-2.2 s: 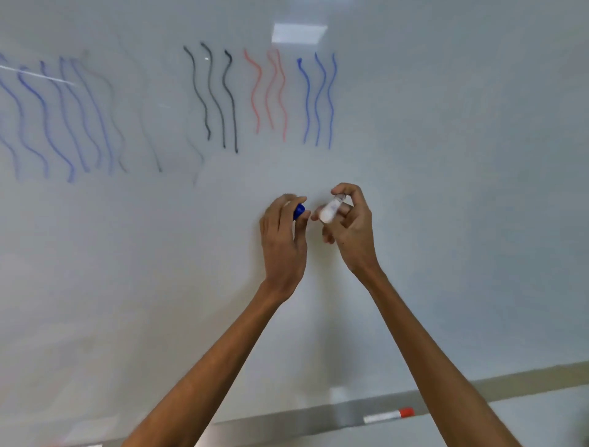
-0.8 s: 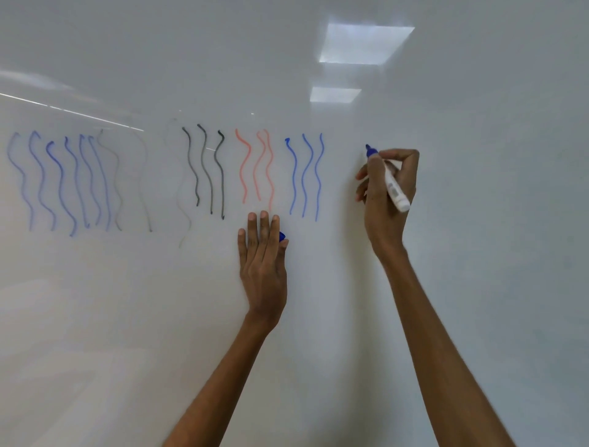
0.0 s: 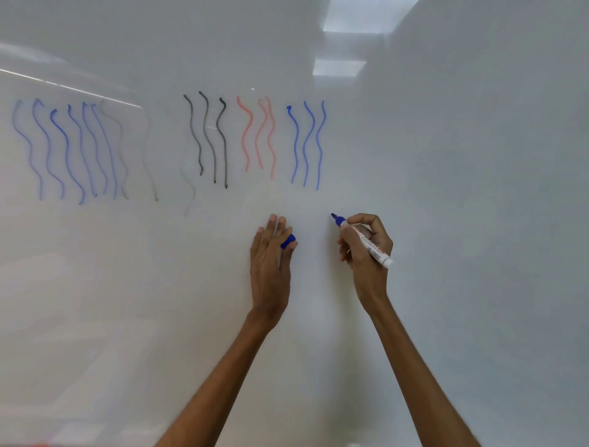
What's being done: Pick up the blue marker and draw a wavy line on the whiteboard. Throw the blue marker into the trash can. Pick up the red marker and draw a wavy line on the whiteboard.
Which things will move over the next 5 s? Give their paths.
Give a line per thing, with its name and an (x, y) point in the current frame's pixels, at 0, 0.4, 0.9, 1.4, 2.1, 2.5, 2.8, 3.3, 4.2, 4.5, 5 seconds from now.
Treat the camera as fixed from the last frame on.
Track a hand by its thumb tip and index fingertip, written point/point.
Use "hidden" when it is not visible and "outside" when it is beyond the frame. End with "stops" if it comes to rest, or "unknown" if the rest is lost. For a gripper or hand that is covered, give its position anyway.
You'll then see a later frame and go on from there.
white marker with blue tip: (364, 241) (352, 280) (357, 310) (362, 336) (382, 387) outside outside outside hidden hidden hidden
blue marker cap: (288, 241) (299, 304) (310, 329) (333, 350) (355, 390) outside outside outside hidden hidden hidden
left hand: (290, 243)/(284, 224) (306, 307)/(298, 298) (316, 332)/(316, 327) (336, 351)/(339, 357) (359, 393)/(361, 395) outside outside outside outside outside outside
right hand: (343, 227)/(347, 227) (339, 277)/(329, 288) (344, 308)/(336, 318) (344, 335)/(341, 350) (368, 378)/(361, 391) outside outside outside outside outside outside

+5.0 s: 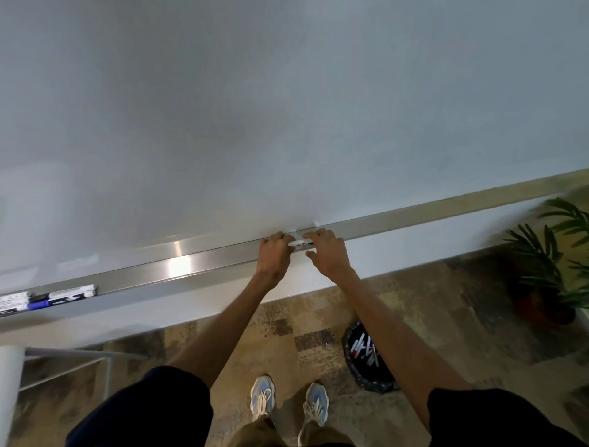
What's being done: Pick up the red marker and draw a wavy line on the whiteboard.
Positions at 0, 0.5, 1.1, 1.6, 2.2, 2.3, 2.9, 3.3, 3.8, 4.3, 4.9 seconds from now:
white marker with red tip: (301, 244) (301, 197) (308, 180) (356, 71) outside outside hidden outside outside outside (272, 99)
red marker cap: (307, 231) (285, 217) (288, 200) (262, 174) outside outside outside outside outside outside (204, 127)
left hand: (289, 245)/(293, 240) (289, 219)/(286, 227) (282, 202)/(279, 210) (261, 175)/(260, 175) outside outside unknown
right hand: (308, 250)/(307, 234) (291, 202)/(294, 213) (299, 183)/(296, 197) (333, 71)/(326, 81) outside outside unknown

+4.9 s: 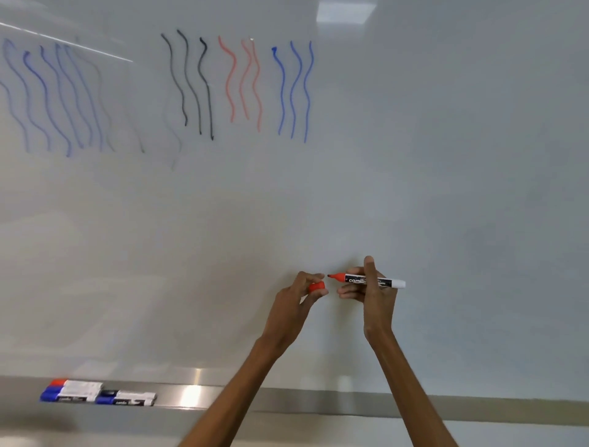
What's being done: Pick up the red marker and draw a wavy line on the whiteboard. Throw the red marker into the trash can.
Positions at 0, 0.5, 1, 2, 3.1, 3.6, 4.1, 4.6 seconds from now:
white marker with red tip: (367, 281) (350, 305) (356, 310) (367, 354) outside outside outside outside
red marker cap: (317, 287) (319, 309) (329, 318) (342, 351) outside outside hidden hidden
left hand: (324, 289)/(319, 283) (322, 312)/(322, 303) (330, 321)/(325, 332) (346, 357)/(351, 350) outside outside outside outside
right hand: (369, 260)/(350, 272) (347, 284)/(333, 301) (350, 303)/(337, 315) (380, 349)/(379, 358) outside outside outside outside

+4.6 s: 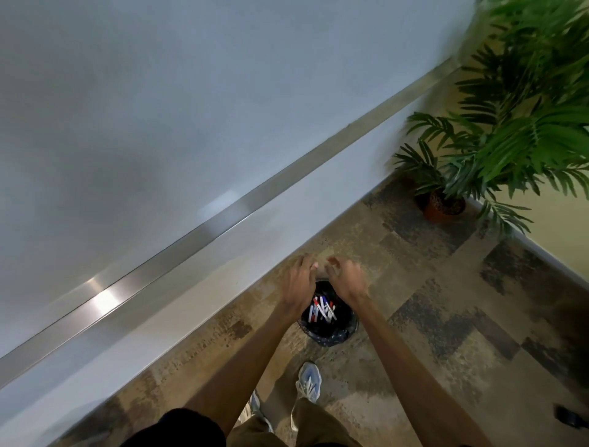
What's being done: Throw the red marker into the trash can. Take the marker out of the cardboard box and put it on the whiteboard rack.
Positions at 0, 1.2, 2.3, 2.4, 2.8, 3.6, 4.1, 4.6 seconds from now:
left hand: (315, 261)/(313, 254) (104, 271)/(65, 254) outside outside outside outside outside outside
right hand: (327, 263)/(330, 259) (135, 237)/(152, 205) outside outside outside outside outside outside

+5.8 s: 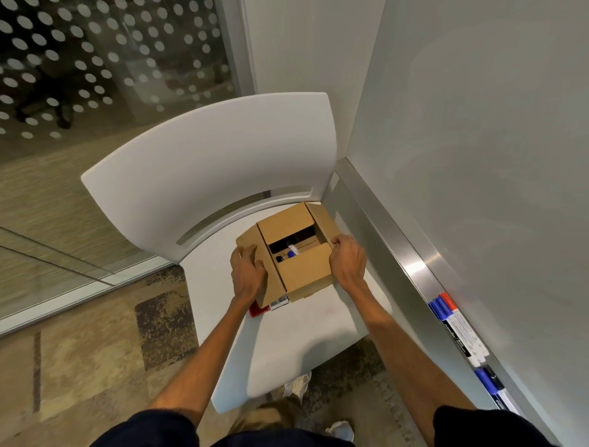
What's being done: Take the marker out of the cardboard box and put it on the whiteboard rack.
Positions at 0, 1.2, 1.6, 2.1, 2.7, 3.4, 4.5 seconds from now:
white marker with black cap: hidden (294, 249) (294, 249) (294, 249) (294, 249) (294, 249) (307, 241)
blue-capped marker with black label: (293, 255) (293, 255) (293, 255) (293, 255) (293, 255) (293, 255) (302, 233)
black-capped marker with red print: (281, 260) (281, 260) (281, 260) (281, 260) (281, 260) (281, 260) (291, 238)
left hand: (261, 258)/(254, 247) (252, 208)/(245, 205) (259, 214)/(260, 207) (268, 237)/(262, 214) (285, 242)/(286, 236) (300, 254)/(279, 246) (288, 252)/(285, 249)
right hand: (340, 245)/(335, 242) (316, 264)/(322, 277) (321, 293)/(319, 278) (315, 285)/(317, 280) (317, 258)/(311, 253) (304, 255)/(304, 250) (306, 256)/(319, 246)

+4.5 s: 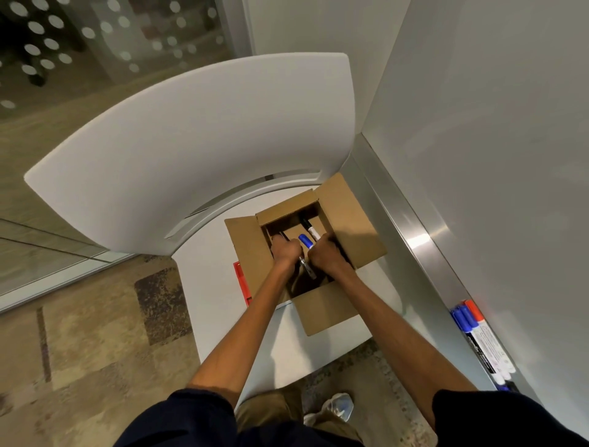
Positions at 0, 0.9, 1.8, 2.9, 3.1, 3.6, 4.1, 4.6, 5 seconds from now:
white marker with black cap: (314, 233) (340, 241) (581, 423) (546, 418) (565, 440) stops
blue-capped marker with black label: (312, 248) (341, 262) outside outside outside outside outside outside outside
black-capped marker with red print: (299, 257) (342, 280) outside outside outside outside outside outside outside
left hand: (292, 248)/(289, 243) (328, 246)/(336, 249) (552, 420)/(549, 408) (504, 409)/(502, 415) (540, 433)/(529, 417) outside outside outside outside
right hand: (313, 252)/(327, 239) (334, 250)/(332, 254) outside/(582, 425) outside/(565, 429) outside/(570, 445) outside outside outside outside

